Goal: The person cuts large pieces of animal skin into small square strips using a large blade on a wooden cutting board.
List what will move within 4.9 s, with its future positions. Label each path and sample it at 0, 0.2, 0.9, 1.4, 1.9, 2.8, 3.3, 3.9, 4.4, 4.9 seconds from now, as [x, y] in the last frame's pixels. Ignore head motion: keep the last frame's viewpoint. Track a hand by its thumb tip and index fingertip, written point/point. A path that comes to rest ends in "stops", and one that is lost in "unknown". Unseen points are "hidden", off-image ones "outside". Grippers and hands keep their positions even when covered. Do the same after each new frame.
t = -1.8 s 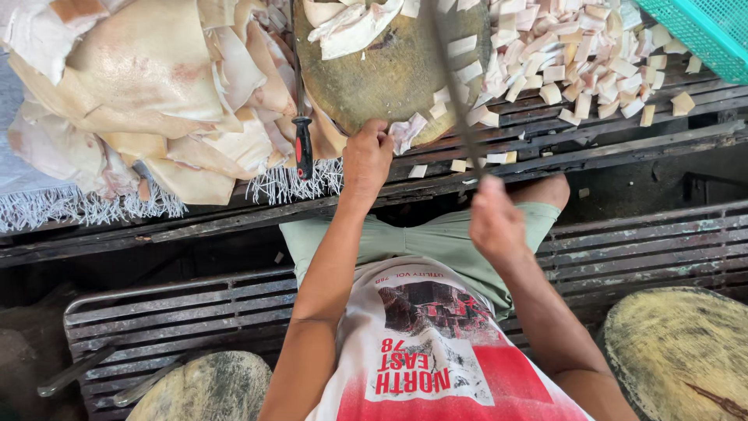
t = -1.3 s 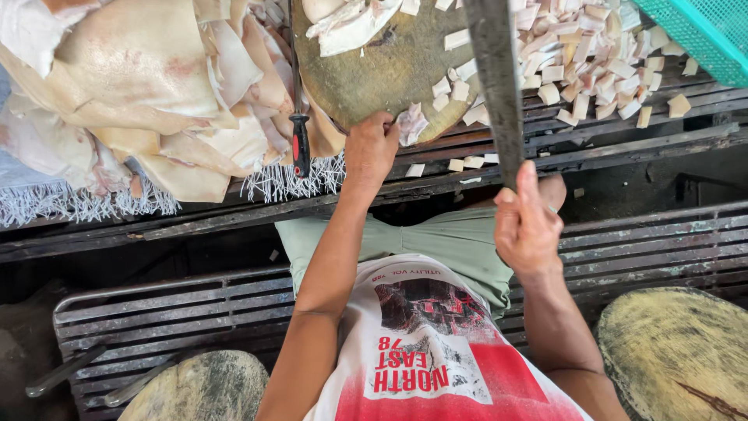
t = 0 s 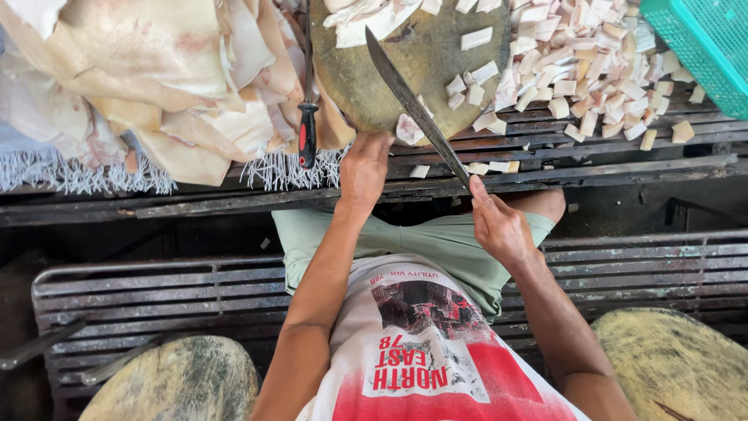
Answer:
large machete knife with wooden handle: [428, 123] [421, 136] [429, 129] [432, 143] [521, 81] [525, 101] [513, 101] [502, 93] [460, 98] [435, 112]
short pinkish skin piece: [410, 126] [412, 121] [410, 120] [443, 107] hidden hidden hidden hidden hidden hidden
long white skin strip: [374, 26] [374, 26] [374, 26] [374, 26] [395, 8] [431, 116] [421, 122] [417, 118] stops
left hand: [388, 143]/[388, 137] [392, 152]/[403, 139] [387, 148]/[394, 144] [374, 115]/[364, 114] [388, 40]/[376, 2] [419, 124]/[417, 106] [410, 125]/[410, 107] [401, 117]/[398, 105] [401, 117]/[401, 106] [403, 120]/[402, 111]
right hand: [476, 207]/[477, 174] [471, 204]/[466, 171] [486, 203]/[475, 169] [488, 207]/[479, 176] [520, 153]/[539, 119] [525, 190]/[550, 157] [520, 186]/[535, 150] [506, 187]/[528, 152] [483, 186]/[493, 147] [465, 191]/[467, 152]

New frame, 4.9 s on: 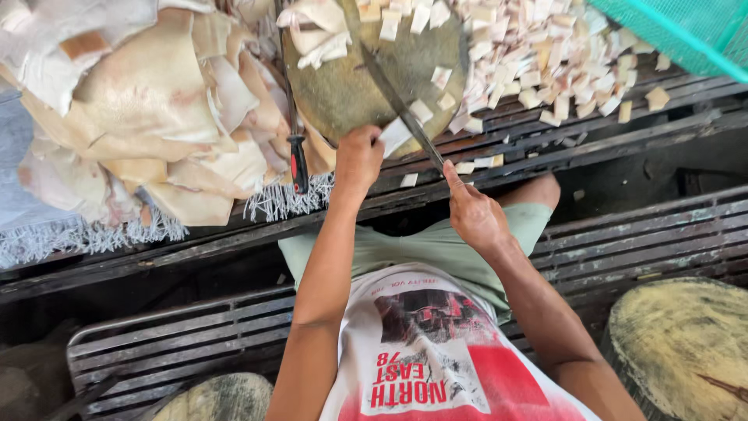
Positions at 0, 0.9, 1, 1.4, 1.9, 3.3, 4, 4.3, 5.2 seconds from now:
large machete knife with wooden handle: [413, 123] [485, 111] [504, 112] [428, 113] [485, 74] [399, 116] [431, 113] [459, 97] [459, 94]
ragged white skin strip: [325, 50] [325, 50] [325, 50] [325, 50] [334, 37] [390, 112] [372, 99] [406, 123] [404, 114]
left hand: [384, 135]/[382, 126] [385, 136]/[377, 130] [380, 140]/[371, 132] [379, 139]/[375, 129] [330, 53]/[324, 28] [373, 114]/[357, 102] [379, 111]/[359, 88] [402, 122]/[393, 95] [397, 130]/[386, 124]
right hand: [456, 193]/[450, 155] [492, 198]/[513, 163] [487, 202]/[509, 169] [463, 203]/[464, 167] [502, 151]/[508, 115] [445, 190]/[439, 154] [473, 194]/[467, 160] [482, 177]/[488, 143] [482, 182]/[491, 143]

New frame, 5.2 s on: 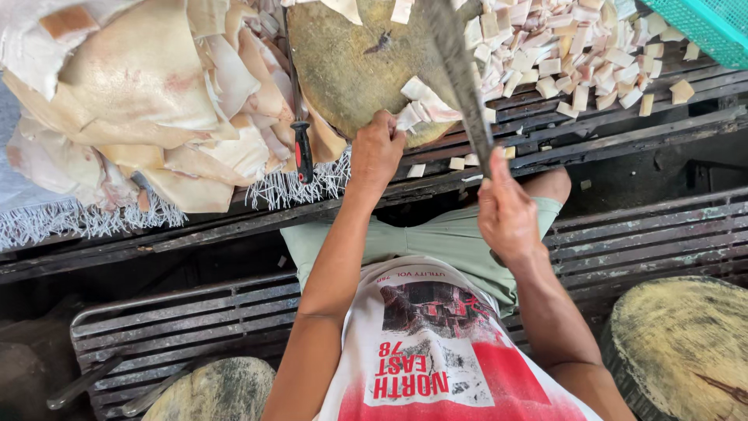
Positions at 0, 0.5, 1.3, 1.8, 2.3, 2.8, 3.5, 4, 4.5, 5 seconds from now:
large machete knife with wooden handle: [469, 99] [434, 114] [463, 121] [466, 104] [531, 102] [467, 99] [444, 125] [421, 114] [538, 103] [470, 96]
pink and white skin strip: hidden hidden [388, 71] [420, 113] [419, 126] [421, 120] [407, 141] [410, 126] stops
left hand: [402, 133]/[391, 126] [405, 134]/[400, 126] [394, 78]/[387, 63] [407, 124]/[408, 101] [400, 141]/[400, 130] [402, 131]/[403, 122] [389, 135]/[389, 134] [391, 136]/[390, 126] [402, 133]/[395, 128] [399, 133]/[393, 122]
right hand: [489, 191]/[501, 152] [474, 197]/[476, 157] [485, 208]/[495, 171] [492, 186]/[498, 150] [513, 188]/[525, 163] [493, 189]/[501, 148] [479, 196]/[481, 164] [462, 201]/[458, 164] [508, 193]/[524, 169] [492, 191]/[505, 156]

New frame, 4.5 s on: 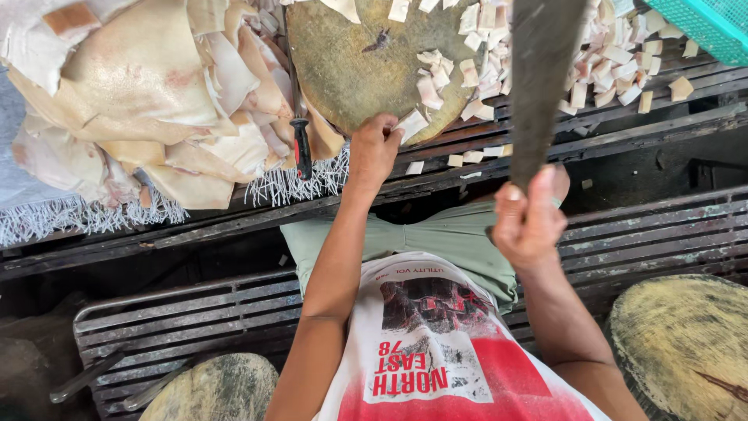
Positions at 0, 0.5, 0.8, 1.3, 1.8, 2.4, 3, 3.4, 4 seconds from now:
large machete knife with wooden handle: [538, 99] [470, 92] [498, 97] [453, 99] [494, 106] [429, 116] [518, 44] [501, 70] [480, 71]
pink and white skin strip: [410, 125] [412, 123] [430, 126] [400, 123] [396, 129] [398, 116] hidden hidden hidden
pointed folded skin piece: [337, 7] [337, 7] [337, 7] [337, 7] [337, 7] [337, 7] outside outside [423, 87]
left hand: [401, 129]/[394, 125] [399, 129]/[392, 119] [439, 147]/[426, 106] [396, 126]/[386, 127] [385, 134]/[376, 134] [380, 127]/[377, 111] outside [402, 56]/[396, 60] [398, 114]/[389, 111]
right hand: [507, 190]/[523, 166] [491, 188]/[504, 152] [506, 176]/[524, 142] [480, 189]/[488, 153] [494, 200]/[517, 174] [470, 208]/[472, 171] [521, 116]/[538, 78] [504, 146]/[520, 110] [499, 168]/[516, 131]

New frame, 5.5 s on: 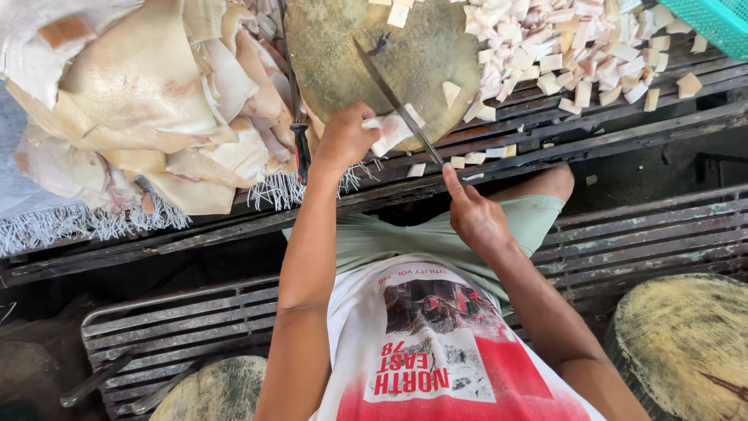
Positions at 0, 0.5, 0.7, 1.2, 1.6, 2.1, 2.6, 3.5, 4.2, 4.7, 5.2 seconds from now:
large machete knife with wooden handle: [409, 120] [544, 107] [411, 122] [531, 100] [418, 123] [426, 105] [494, 108] [408, 140] [377, 87] [137, 63] outside
large white skin sheet: [41, 37] [41, 37] [41, 37] [41, 37] [41, 37] [41, 37] [41, 37] [41, 37] [41, 37] [41, 37] outside
left hand: [385, 127]/[370, 119] [378, 128]/[371, 117] [379, 130]/[370, 119] [380, 129]/[368, 117] [377, 132]/[372, 122] [384, 143]/[380, 146] [387, 146]/[378, 146] [321, 126]/[323, 131] [269, 91]/[260, 75] [85, 48]/outside [59, 43]/outside
right hand: [456, 203]/[448, 165] [526, 199]/[538, 174] [458, 202]/[448, 169] [506, 201]/[531, 169] [459, 190]/[456, 156] [460, 197]/[463, 159] [495, 204]/[518, 180] [471, 205]/[458, 172] [410, 155]/[406, 108] [187, 107]/[155, 52] [108, 37]/outside

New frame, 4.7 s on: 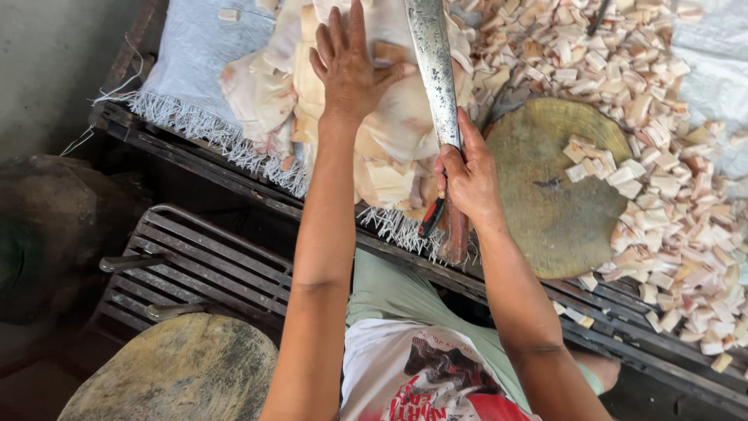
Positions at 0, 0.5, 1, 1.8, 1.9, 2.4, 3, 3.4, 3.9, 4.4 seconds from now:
large machete knife with wooden handle: [442, 105] [433, 41] [465, 18] [606, 137] [637, 153] [730, 297] [590, 277] [645, 302] [594, 276] [614, 271]
large white skin sheet: [392, 41] [377, 14] [386, 16] [476, 30] [512, 44] [644, 198] [546, 229] [610, 248] [561, 235] [559, 231]
pinkish beige skin sheet: hidden hidden hidden outside [449, 4] [571, 164] stops
left hand: [412, 71]/[351, 0] [410, 62]/outside [388, 0]/outside [484, 17]/[480, 8] [534, 51]/[532, 44] [585, 209]/[585, 191] [530, 240]/[519, 211] [608, 251]/[625, 223] [520, 232]/[510, 215] [533, 243]/[518, 222]
right hand: [445, 150]/[457, 107] [432, 76]/[444, 38] [457, 45]/[476, 9] [577, 177]/[612, 148] [603, 195]/[642, 167] [684, 337]/[733, 315] [579, 356]/[604, 330] [608, 369]/[642, 350] [582, 360]/[607, 335] [600, 358]/[632, 339]

